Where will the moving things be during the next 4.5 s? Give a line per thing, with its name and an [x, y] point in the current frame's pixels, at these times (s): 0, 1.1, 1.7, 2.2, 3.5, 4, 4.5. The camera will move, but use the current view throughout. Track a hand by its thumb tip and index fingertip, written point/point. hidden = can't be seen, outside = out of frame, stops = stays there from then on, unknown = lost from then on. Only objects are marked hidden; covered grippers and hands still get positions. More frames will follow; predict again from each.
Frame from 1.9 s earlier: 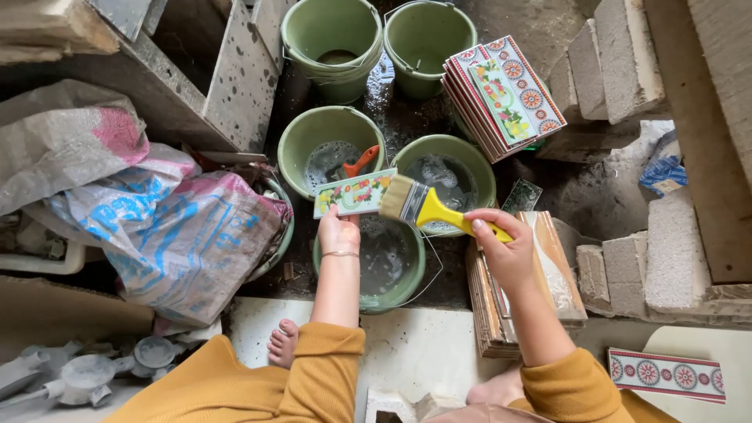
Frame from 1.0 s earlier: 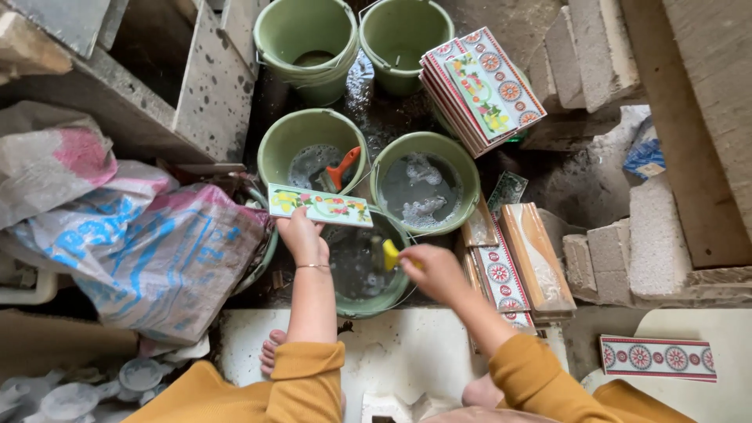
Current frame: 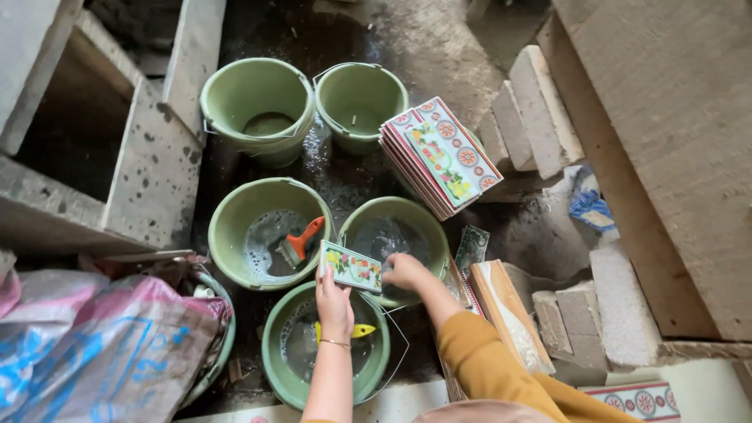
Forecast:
pale green fruit-pattern tile: [351, 267] [371, 256] [370, 257] [365, 262] [394, 292] [388, 286] [383, 260]
small grey cloth: [387, 263] [381, 241] [412, 267] [415, 269] [357, 302] [450, 278] [392, 335]
left hand: [327, 266]/[322, 253] [350, 257]/[368, 243] [325, 255]/[332, 244] [327, 264]/[334, 237] [336, 282]/[345, 261] [325, 288]/[342, 264] [369, 259]/[380, 241]
right hand: [381, 278]/[387, 269] [380, 240]/[376, 217] [396, 283]/[400, 252] [406, 285]/[393, 265] [369, 290]/[354, 280] [437, 278]/[447, 260] [377, 338]/[371, 315]

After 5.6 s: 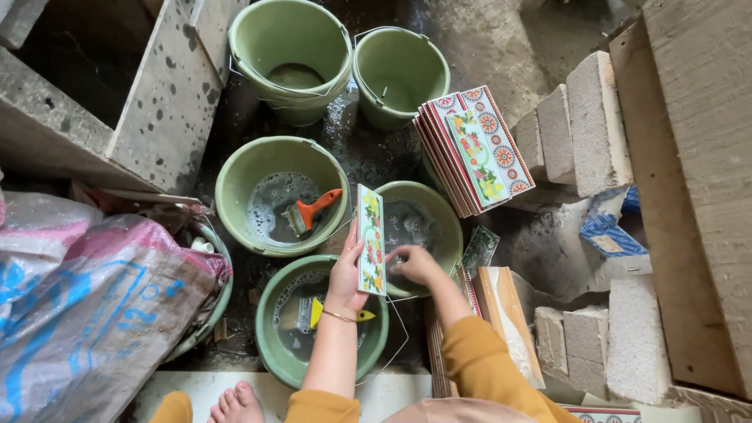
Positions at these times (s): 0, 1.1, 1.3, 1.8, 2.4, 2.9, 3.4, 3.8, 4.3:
pale green fruit-pattern tile: [371, 240] [421, 267] [425, 266] [411, 243] [424, 256] [431, 267] [436, 269] [440, 271] [454, 279]
small grey cloth: [396, 261] [426, 201] [451, 194] [428, 266] [420, 233] [455, 210] [448, 254] [440, 302] [465, 196]
left hand: [361, 239]/[358, 216] [426, 273]/[421, 235] [427, 292]/[421, 238] [414, 271]/[400, 222] [410, 247]/[420, 230] [412, 257]/[424, 237] [417, 232]/[463, 240] [430, 245]/[468, 247] [432, 262]/[465, 263]
right hand: [391, 271]/[386, 259] [427, 212]/[426, 189] [439, 192]/[441, 186] [434, 229]/[446, 207] [416, 237]/[418, 211] [448, 219]/[456, 189] [449, 281]/[446, 252] [435, 321]/[422, 290] [472, 203]/[463, 184]

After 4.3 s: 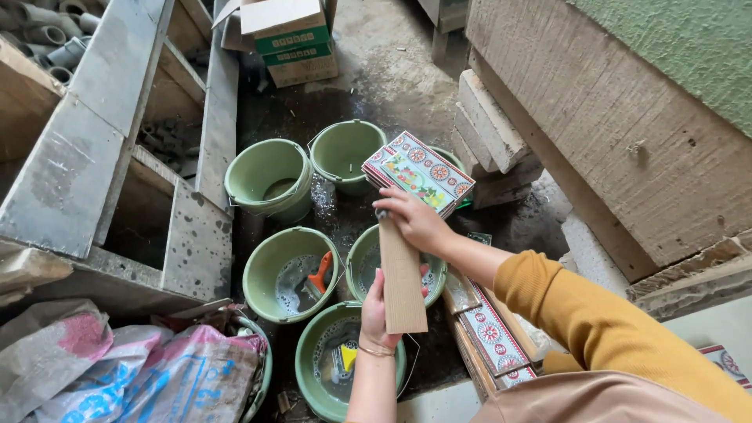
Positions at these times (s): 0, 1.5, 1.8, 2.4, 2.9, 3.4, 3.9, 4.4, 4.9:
pale green fruit-pattern tile: [402, 274] [364, 268] [370, 268] [374, 280] [360, 283] [379, 269] [397, 263] [376, 242] [375, 230]
small grey cloth: [382, 213] [376, 329] [384, 322] [388, 296] [390, 285] [371, 275] [382, 258] [375, 266] [383, 269]
left hand: [379, 268]/[406, 258] [343, 265]/[367, 254] [352, 265]/[373, 251] [356, 275]/[375, 265] [347, 279]/[360, 275] [364, 264]/[379, 257] [378, 261]/[398, 255] [357, 240]/[382, 233] [359, 236]/[370, 222]
right hand: [391, 215]/[375, 205] [398, 345]/[376, 352] [400, 328]/[381, 327] [384, 230]/[374, 216] [396, 297]/[390, 285] [367, 286]/[359, 270] [403, 263]/[370, 253] [381, 272]/[358, 260] [383, 280]/[364, 255]

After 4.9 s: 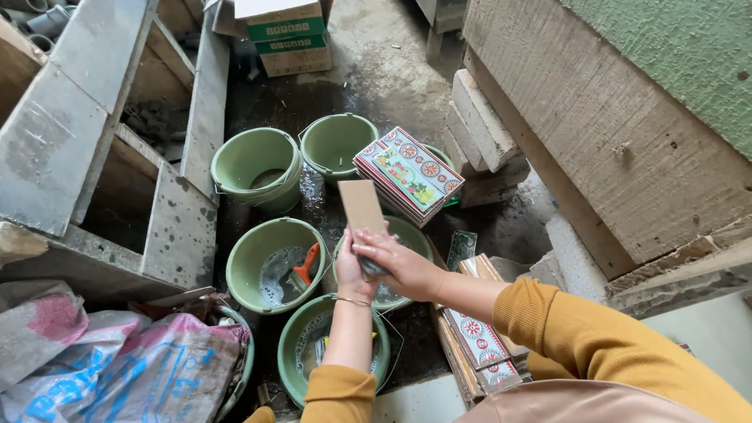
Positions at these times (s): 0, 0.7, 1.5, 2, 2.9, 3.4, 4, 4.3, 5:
pale green fruit-pattern tile: [367, 226] [369, 246] [381, 249] [347, 233] [337, 244] [343, 248] [377, 206] [416, 181] [402, 176]
small grey cloth: [374, 264] [399, 226] [366, 241] [376, 235] [392, 224] [394, 240] [428, 206] [458, 182] [432, 212]
left hand: [350, 231]/[362, 217] [367, 241]/[352, 229] [361, 246]/[363, 230] [329, 243]/[331, 229] [314, 249]/[312, 234] [318, 254]/[316, 242] [378, 224]/[367, 214] [419, 241]/[411, 230] [410, 244]/[406, 234]
right hand: [374, 275]/[355, 249] [389, 234]/[382, 215] [362, 249]/[345, 228] [388, 291]/[359, 285] [372, 232]/[383, 233] [384, 245]/[391, 249] [411, 217]/[411, 212] [441, 189]/[444, 186] [409, 202]/[420, 177]

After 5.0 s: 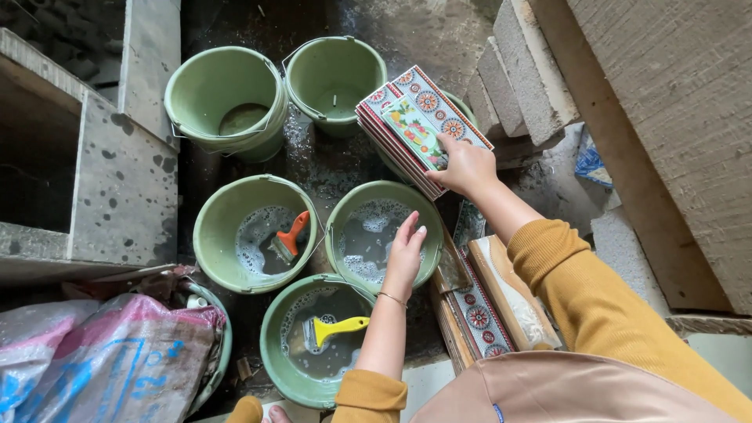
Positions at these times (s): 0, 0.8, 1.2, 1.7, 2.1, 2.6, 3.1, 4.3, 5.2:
small grey cloth: [450, 187] [405, 238] [396, 271] [371, 291] [381, 289] [362, 304] stops
orange-handled paintbrush: [288, 239] [288, 239] [288, 239] [288, 239] [288, 239] [288, 239] [288, 239] hidden [232, 227]
tan tile with white wave pattern: [515, 296] [515, 296] [515, 296] [515, 296] [518, 324] [474, 333] [481, 322] [59, 302] [101, 255]
left hand: [423, 228]/[416, 212] [387, 240]/[396, 231] [371, 268]/[367, 262] [364, 283]/[364, 277] [374, 315]/[376, 307] [392, 319]/[383, 299] [412, 307]/[407, 289] [146, 210]/[166, 211] [195, 227]/[208, 219]
right hand: [424, 172]/[440, 138] [391, 254]/[392, 227] [412, 283]/[400, 264] [448, 268]/[436, 268] [489, 260]/[485, 252] [432, 294]/[448, 268] [434, 284]/[451, 250] [285, 292]/[272, 239] [260, 239]/[249, 220]

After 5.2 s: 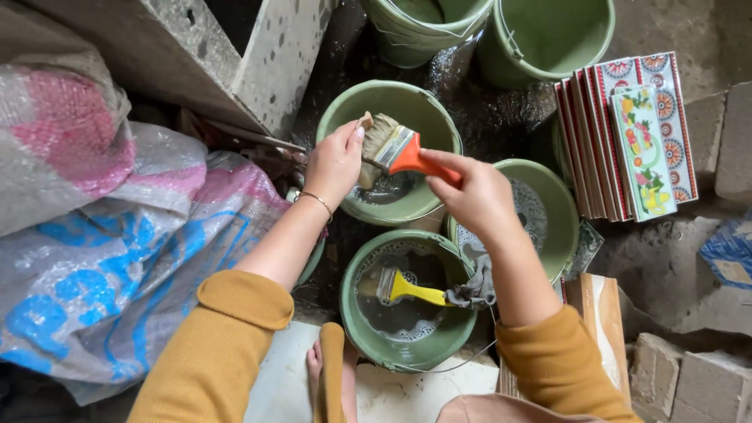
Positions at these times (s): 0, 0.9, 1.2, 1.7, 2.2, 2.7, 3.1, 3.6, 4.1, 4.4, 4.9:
orange-handled paintbrush: [408, 154] [393, 175] [396, 165] [392, 175] [392, 169] [367, 187] [401, 148] [409, 180] [405, 146] [390, 155] [402, 185]
tan tile with white wave pattern: [367, 153] [368, 164] [355, 168] [360, 171] [357, 182] [375, 157] [380, 173] [381, 178] [384, 188] [376, 185] [376, 168]
left hand: [360, 129]/[367, 124] [368, 135]/[373, 128] [359, 132]/[362, 126] [354, 129]/[362, 128] [362, 128]/[373, 124] [344, 127]/[352, 126] [347, 130]/[355, 130] [359, 133]/[361, 127] [376, 162]/[378, 174] [374, 158]/[376, 148] [363, 139]/[354, 137]
right hand: [427, 182]/[422, 153] [409, 186]/[408, 177] [411, 187]/[408, 170] [410, 200]/[405, 179] [410, 204]/[407, 180] [384, 215]/[378, 192] [415, 177]/[415, 153] [422, 190]/[420, 186] [436, 178]/[427, 161] [423, 187]/[412, 176] [419, 193]/[417, 195]

